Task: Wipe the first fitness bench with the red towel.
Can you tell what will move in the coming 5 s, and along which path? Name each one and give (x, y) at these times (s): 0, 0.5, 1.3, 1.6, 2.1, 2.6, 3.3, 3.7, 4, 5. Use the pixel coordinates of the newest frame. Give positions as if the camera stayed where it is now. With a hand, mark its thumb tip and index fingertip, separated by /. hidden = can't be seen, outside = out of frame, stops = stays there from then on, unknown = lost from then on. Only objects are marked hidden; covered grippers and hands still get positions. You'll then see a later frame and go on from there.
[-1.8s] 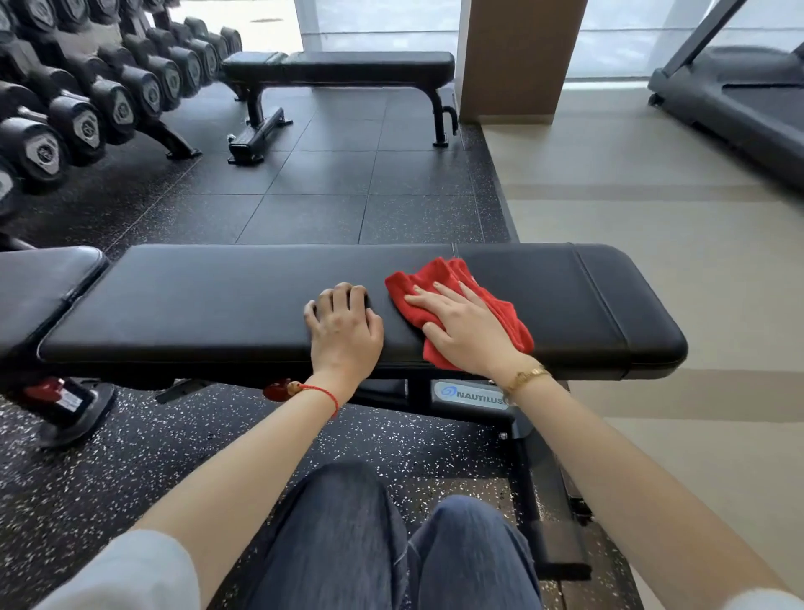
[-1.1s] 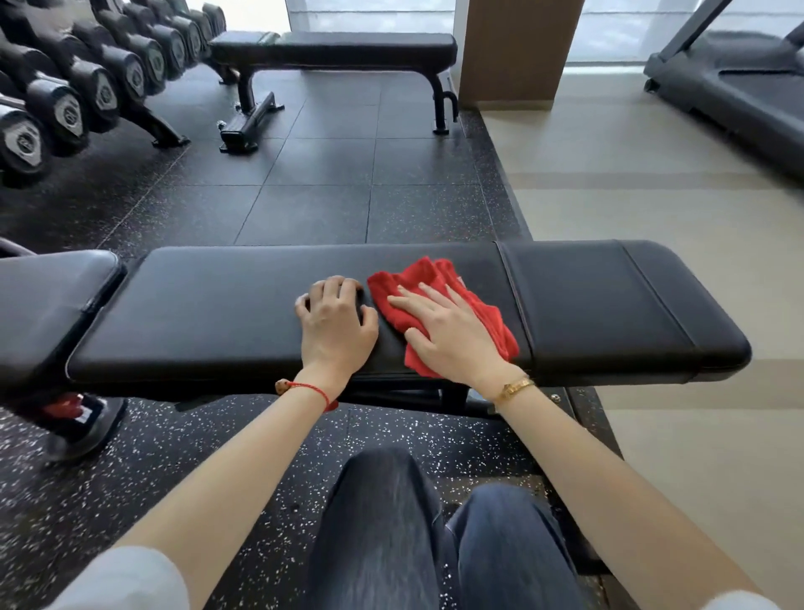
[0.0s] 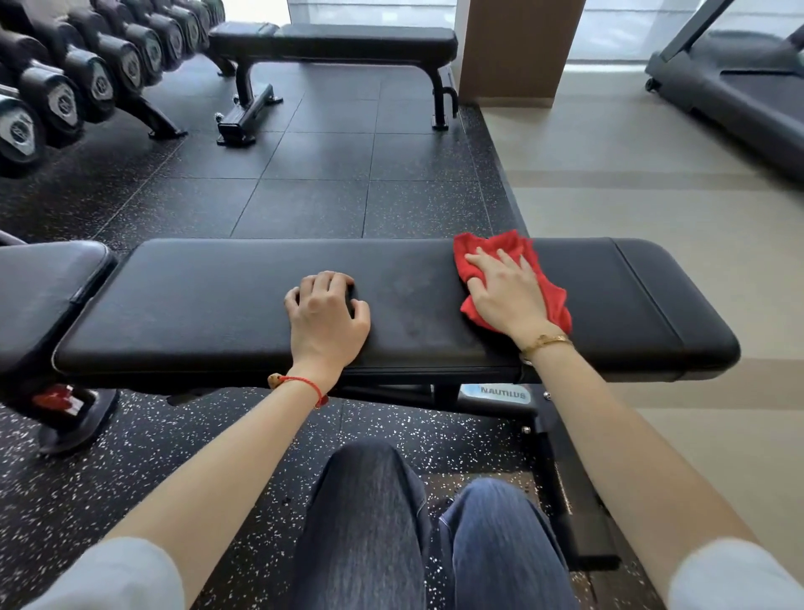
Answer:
red towel: (509, 283) (534, 323) (647, 320) (659, 289) (583, 296) (586, 309) (567, 308) (571, 306) (564, 294) hidden
left hand: (353, 303)/(350, 290) (351, 304)/(351, 293) (477, 309)/(476, 293) (476, 310)/(476, 295) (476, 310)/(479, 297) stops
right hand: (474, 279)/(467, 256) (511, 330)/(495, 299) (622, 313)/(615, 288) (632, 272)/(628, 256) (550, 297)/(533, 271) (545, 311)/(533, 287) (584, 307)/(608, 287) (579, 301)/(595, 294) (561, 281)/(573, 273) unknown

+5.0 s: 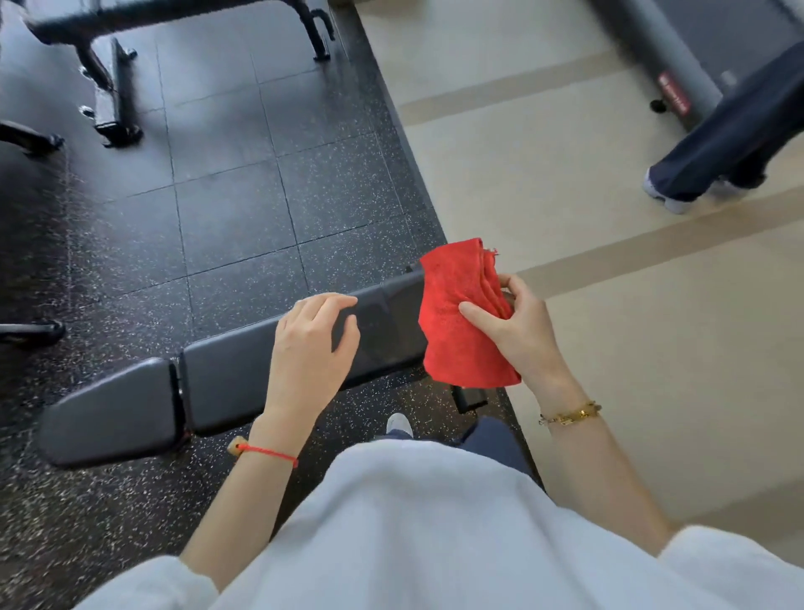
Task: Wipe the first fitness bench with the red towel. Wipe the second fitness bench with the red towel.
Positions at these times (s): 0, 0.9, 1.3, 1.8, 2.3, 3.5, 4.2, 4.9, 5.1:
red towel: (464, 314) (688, 157) (625, 89) outside outside outside outside outside outside
left hand: (347, 319)/(351, 306) (589, 176)/(587, 167) (549, 102)/(545, 96) outside outside outside outside outside outside
right hand: (460, 305)/(477, 287) (688, 144)/(691, 133) (625, 77)/(625, 69) outside outside outside outside outside outside

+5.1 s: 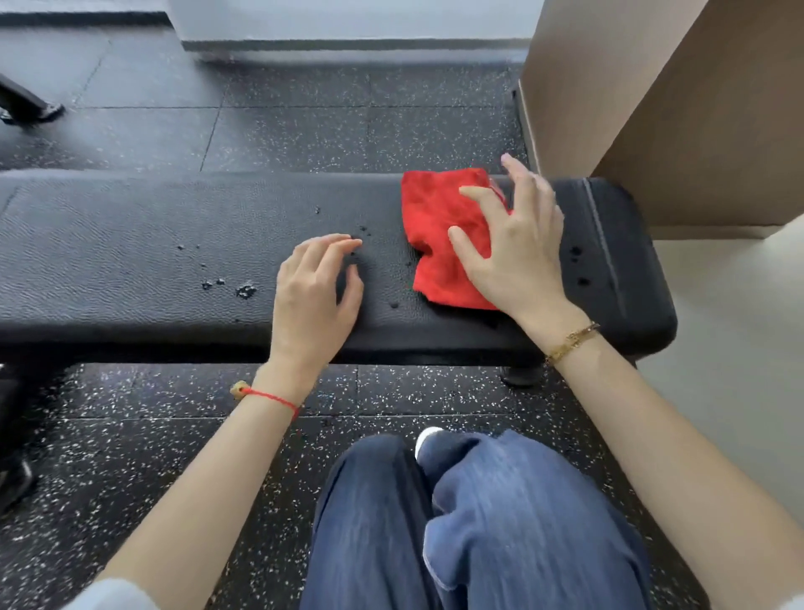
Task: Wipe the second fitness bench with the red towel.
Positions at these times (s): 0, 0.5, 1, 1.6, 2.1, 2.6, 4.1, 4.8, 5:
red towel: (455, 238) (488, 279) (485, 274) (527, 279) (502, 274) (526, 235) (491, 253) (477, 279) (559, 267)
right hand: (456, 227)/(472, 180) (457, 291)/(451, 251) (451, 283)/(443, 247) (496, 284)/(489, 250) (465, 287)/(456, 250) (481, 236)/(479, 203) (452, 265)/(443, 231) (444, 295)/(431, 259) (531, 269)/(525, 236)

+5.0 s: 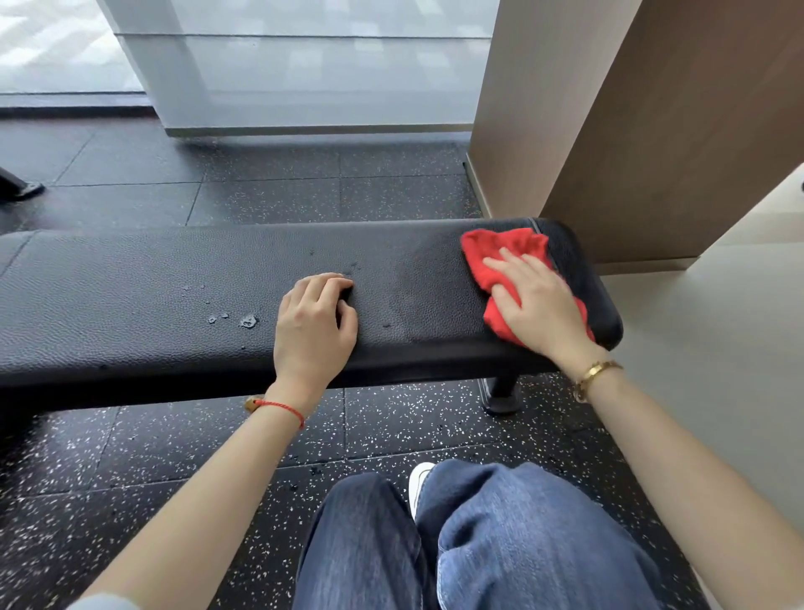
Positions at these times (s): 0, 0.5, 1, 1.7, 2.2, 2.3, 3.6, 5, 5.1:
red towel: (520, 284) (492, 305) (472, 273) (456, 292) (510, 257) (473, 268) (509, 288) (409, 275) (417, 287)
right hand: (497, 287)/(489, 262) (467, 317)/(454, 287) (440, 282)/(431, 254) (425, 304)/(412, 276) (478, 253)/(475, 230) (442, 271)/(435, 247) (480, 296)/(468, 270) (382, 293)/(365, 264) (393, 301)/(377, 272)

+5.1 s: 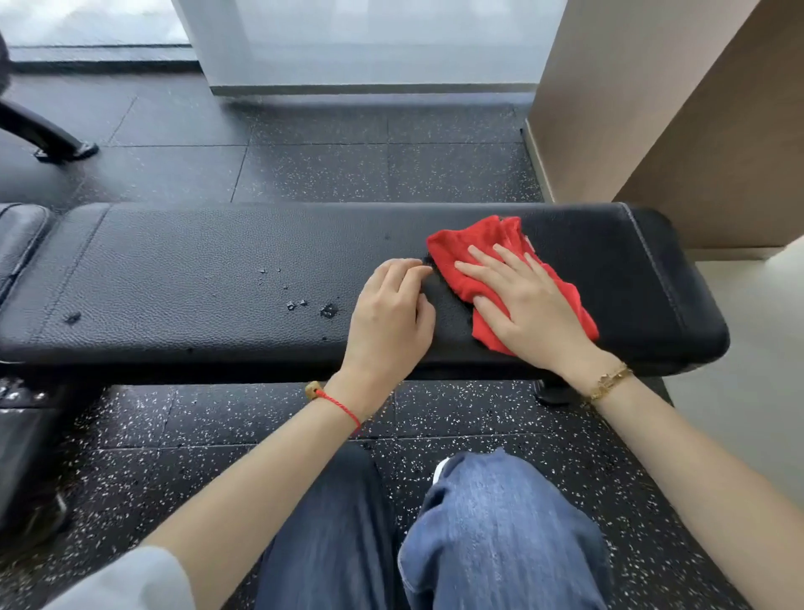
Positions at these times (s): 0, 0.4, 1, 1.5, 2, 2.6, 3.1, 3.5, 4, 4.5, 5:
red towel: (506, 283) (436, 266) (372, 261) (397, 246) (392, 265) (423, 264) (434, 287) (354, 310) (374, 248) (424, 239) (430, 275)
left hand: (414, 299)/(422, 274) (247, 283)/(255, 258) (228, 288)/(238, 270) stops
right hand: (478, 297)/(461, 264) (399, 267)/(393, 237) (333, 267)/(328, 236) (360, 242)/(358, 215) (359, 266)/(356, 236) (389, 261)/(390, 231) (405, 289)/(401, 257) (320, 326)/(310, 287) (334, 254)/(334, 220) (390, 238)/(392, 208) (404, 282)/(398, 249)

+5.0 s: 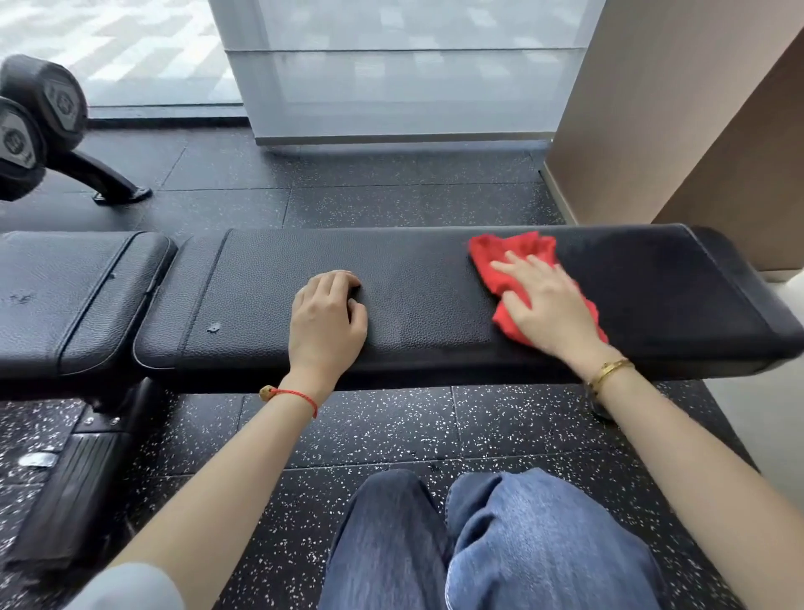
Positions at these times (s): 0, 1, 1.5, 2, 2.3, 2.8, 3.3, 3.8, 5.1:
red towel: (531, 287) (530, 282) (644, 302) (642, 275) (600, 296) (640, 278) (737, 276) (745, 312) (685, 287)
left hand: (352, 303)/(355, 290) (408, 297)/(413, 283) (518, 312)/(517, 297) (519, 313)/(517, 296) (517, 311)/(519, 293) (520, 310)/(520, 292) (568, 292)/(563, 270) (581, 296)/(576, 277) (584, 295)/(579, 282)
right hand: (508, 294)/(497, 265) (498, 289)/(489, 260) (607, 299)/(606, 269) (611, 272)/(602, 248) (573, 306)/(553, 278) (610, 285)/(592, 258) (707, 272)/(697, 248) (723, 318)/(701, 288) (660, 291)/(640, 264)

